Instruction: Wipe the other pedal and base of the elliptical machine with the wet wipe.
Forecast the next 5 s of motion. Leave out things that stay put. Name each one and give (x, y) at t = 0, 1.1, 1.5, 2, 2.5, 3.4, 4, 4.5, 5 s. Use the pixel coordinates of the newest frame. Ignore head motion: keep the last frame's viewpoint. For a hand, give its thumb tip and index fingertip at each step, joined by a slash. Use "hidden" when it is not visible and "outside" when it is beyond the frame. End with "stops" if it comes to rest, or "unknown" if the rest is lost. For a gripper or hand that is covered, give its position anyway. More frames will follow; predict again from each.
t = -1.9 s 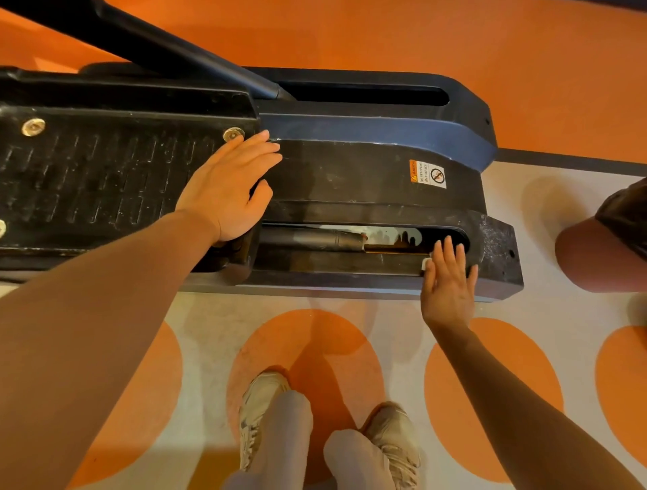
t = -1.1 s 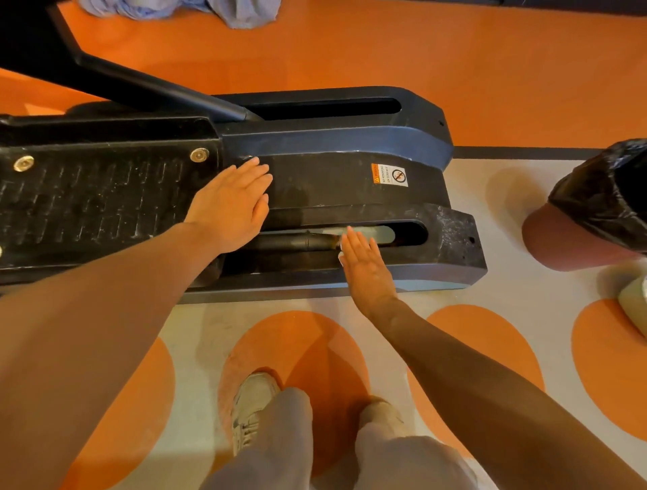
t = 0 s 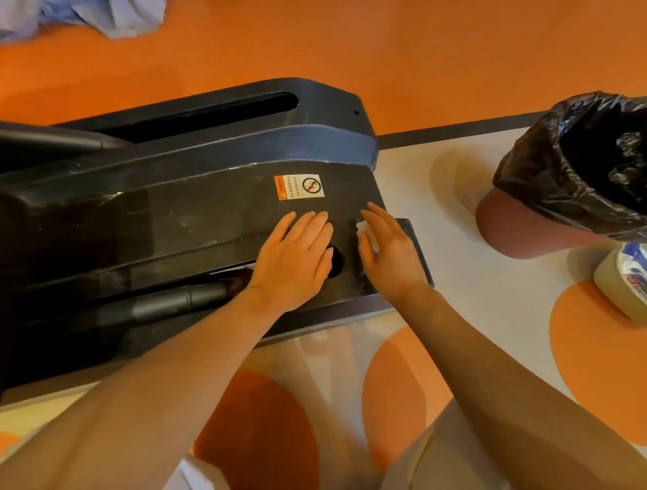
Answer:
white wet wipe: (367, 233) (354, 235) (343, 213) hidden hidden hidden hidden hidden hidden
right hand: (359, 230)/(362, 207) (349, 245)/(354, 214) (341, 219)/(344, 195) (356, 223)/(362, 198) (360, 233)/(372, 208) (370, 253)/(384, 228) (378, 255)/(393, 232) (389, 236)/(401, 216) (393, 225)/(407, 210)

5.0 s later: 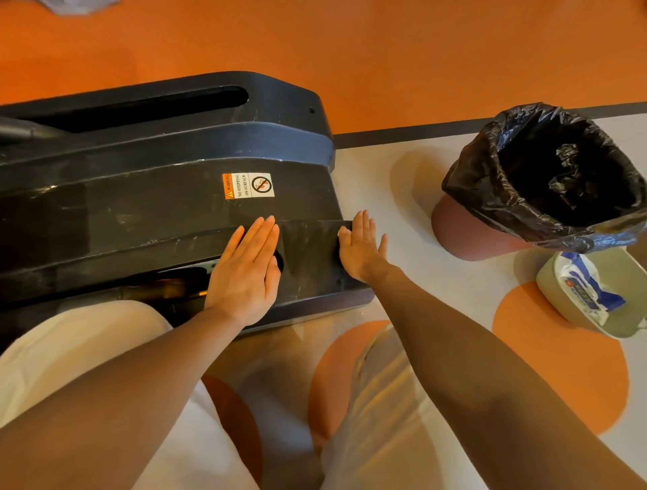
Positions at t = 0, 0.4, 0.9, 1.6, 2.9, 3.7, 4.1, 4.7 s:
right hand: (342, 227)/(357, 212) (347, 259)/(361, 239) (346, 257)/(361, 238) (345, 268)/(359, 245) (339, 265)/(358, 244) (328, 255)/(346, 231) (309, 260)/(324, 231) (288, 258)/(302, 224)

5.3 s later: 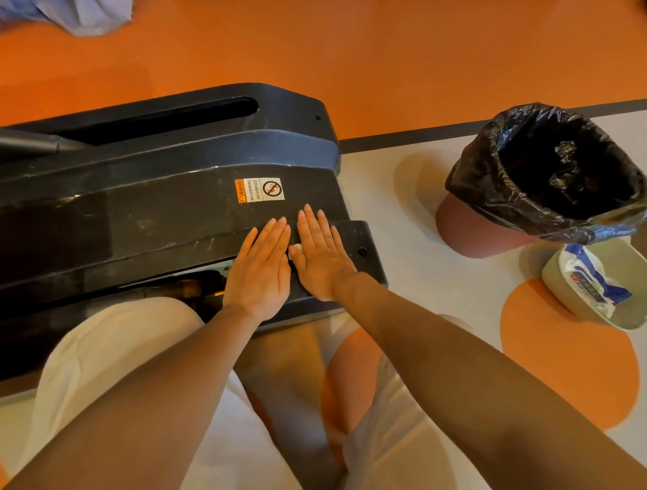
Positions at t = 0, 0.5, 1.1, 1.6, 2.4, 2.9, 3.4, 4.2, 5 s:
white wet wipe: hidden (308, 237) (330, 270) (320, 256) hidden hidden hidden hidden hidden
right hand: (292, 244)/(301, 212) (307, 231)/(318, 205) (335, 259)/(346, 236) (300, 260)/(314, 221) (304, 224)/(310, 205) (312, 214)/(325, 191) (320, 224)/(329, 203) (342, 218)/(353, 203) (369, 255)/(361, 251)

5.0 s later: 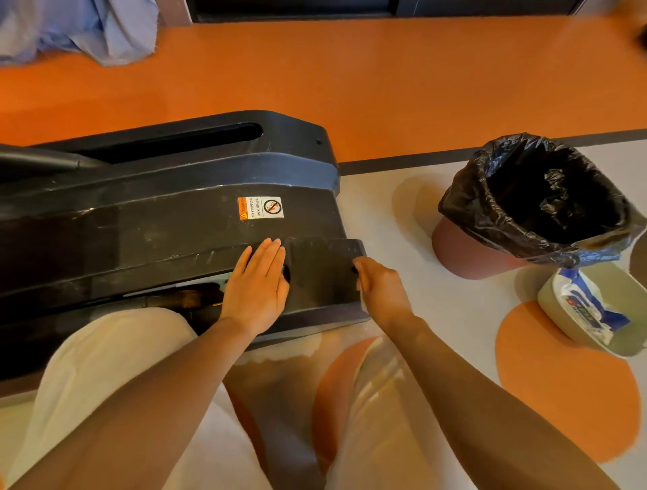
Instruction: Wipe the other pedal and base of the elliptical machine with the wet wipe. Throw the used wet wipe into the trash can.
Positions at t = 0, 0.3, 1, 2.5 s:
left hand: (283, 273)/(281, 244) (302, 275)/(302, 251) (396, 238)/(390, 222) (613, 111)/(577, 126)
right hand: (360, 272)/(354, 268) (356, 269)/(353, 264) (443, 251)/(430, 227) (638, 208)/(634, 174)

